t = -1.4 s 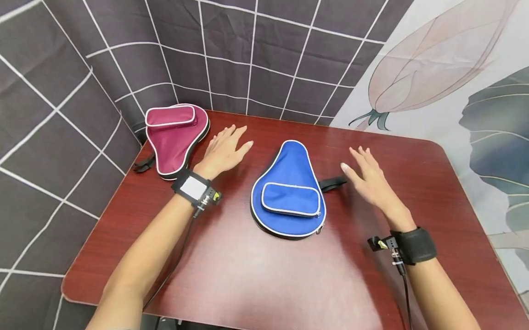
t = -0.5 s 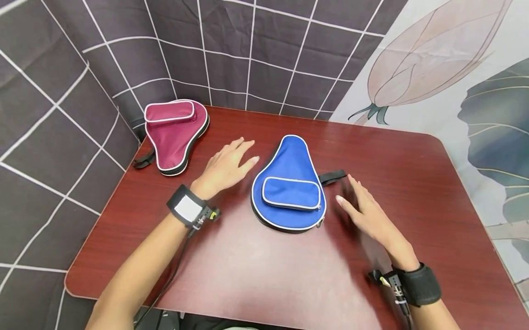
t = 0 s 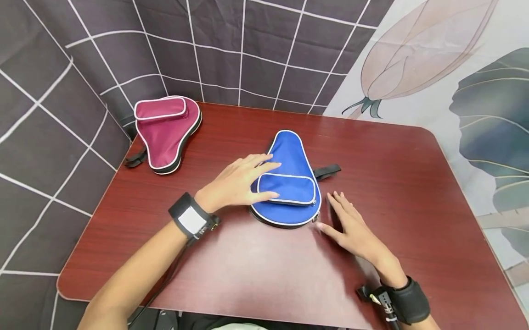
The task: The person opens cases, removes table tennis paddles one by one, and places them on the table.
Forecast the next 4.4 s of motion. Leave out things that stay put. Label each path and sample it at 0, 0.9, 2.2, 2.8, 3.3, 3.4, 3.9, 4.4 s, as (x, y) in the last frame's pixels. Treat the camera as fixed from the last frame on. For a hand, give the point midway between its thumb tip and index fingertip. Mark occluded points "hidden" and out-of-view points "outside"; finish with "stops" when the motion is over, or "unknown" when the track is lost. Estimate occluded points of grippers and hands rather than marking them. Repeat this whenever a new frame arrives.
blue paddle case: (286, 180) hidden (289, 172) (289, 169) stops
right hand: (328, 210) (322, 217) (324, 218) (311, 221) (303, 221) stops

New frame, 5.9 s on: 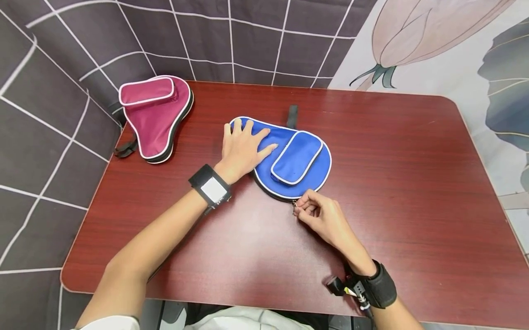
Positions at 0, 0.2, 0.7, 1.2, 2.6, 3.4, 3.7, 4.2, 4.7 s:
blue paddle case: (285, 158) (285, 158) (285, 159) (280, 161) (273, 158) (273, 161) (273, 162) stops
left hand: (276, 138) (274, 139) (274, 143) (269, 146) (266, 152) (267, 165) (265, 159) (293, 149) (299, 147)
right hand: (301, 211) (299, 210) (299, 210) (299, 210) (295, 203) (288, 202) stops

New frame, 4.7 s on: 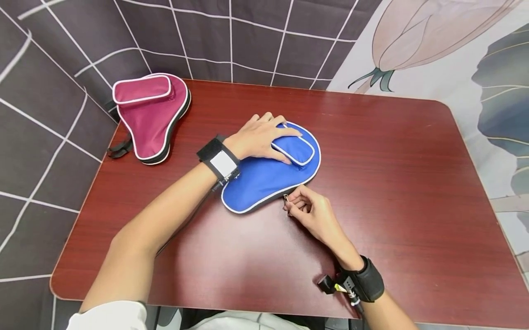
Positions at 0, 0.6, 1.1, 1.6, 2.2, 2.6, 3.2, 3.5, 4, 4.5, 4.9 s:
blue paddle case: (273, 168) (273, 163) (275, 157) (277, 155) (280, 153) (280, 152) (279, 152) (278, 151) (280, 153) stops
left hand: (299, 149) (293, 138) (290, 128) (288, 123) (289, 122) (289, 122) (289, 124) (289, 123) (289, 124) (291, 123) (308, 153)
right hand: (291, 205) (286, 209) (289, 213) (288, 215) (280, 219) (269, 212) (260, 201) (259, 201) (325, 155) (318, 158) (319, 159)

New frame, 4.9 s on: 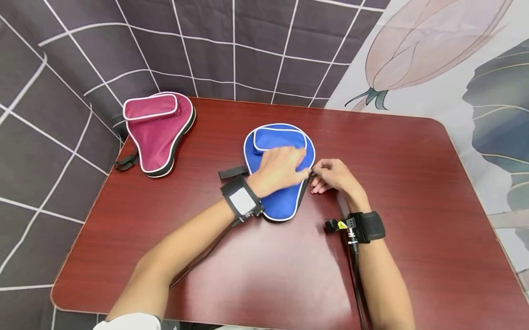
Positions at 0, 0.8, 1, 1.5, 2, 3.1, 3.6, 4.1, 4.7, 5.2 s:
blue paddle case: (279, 169) (280, 169) (280, 170) (279, 166) (269, 167) (250, 167) stops
left hand: (305, 166) (306, 176) (308, 175) (303, 169) (261, 162) (200, 177) (192, 175) (200, 172) stops
right hand: (316, 172) (317, 174) (317, 174) (317, 174) (316, 174) (319, 172) (319, 172) (311, 143) (286, 158) (295, 161)

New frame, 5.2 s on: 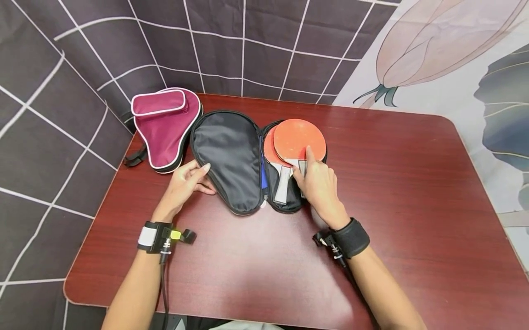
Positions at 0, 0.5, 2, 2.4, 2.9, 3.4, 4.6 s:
red table tennis paddle: (300, 149) (312, 146) (440, 139) stops
right hand: (304, 158) (320, 157) (445, 145) (446, 147) (444, 146) (417, 142) (289, 159)

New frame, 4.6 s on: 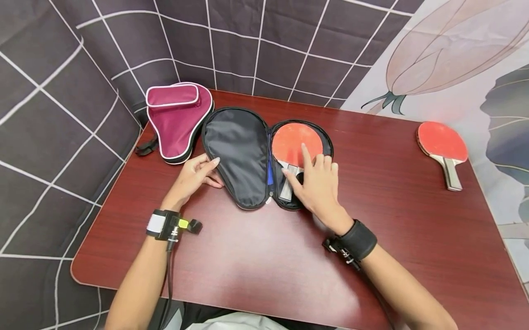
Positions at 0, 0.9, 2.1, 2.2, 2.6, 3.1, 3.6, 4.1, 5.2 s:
red table tennis paddle: (296, 153) (300, 153) (376, 136) (379, 139) (392, 141) (395, 140) stops
left hand: (221, 164) (221, 164) (222, 163) (222, 163) (223, 163) (223, 161) (223, 162) (222, 161) (237, 142)
right hand: (297, 158) (300, 165) (377, 149) (381, 150) (395, 151) (400, 151) (400, 150) (398, 150) (337, 161)

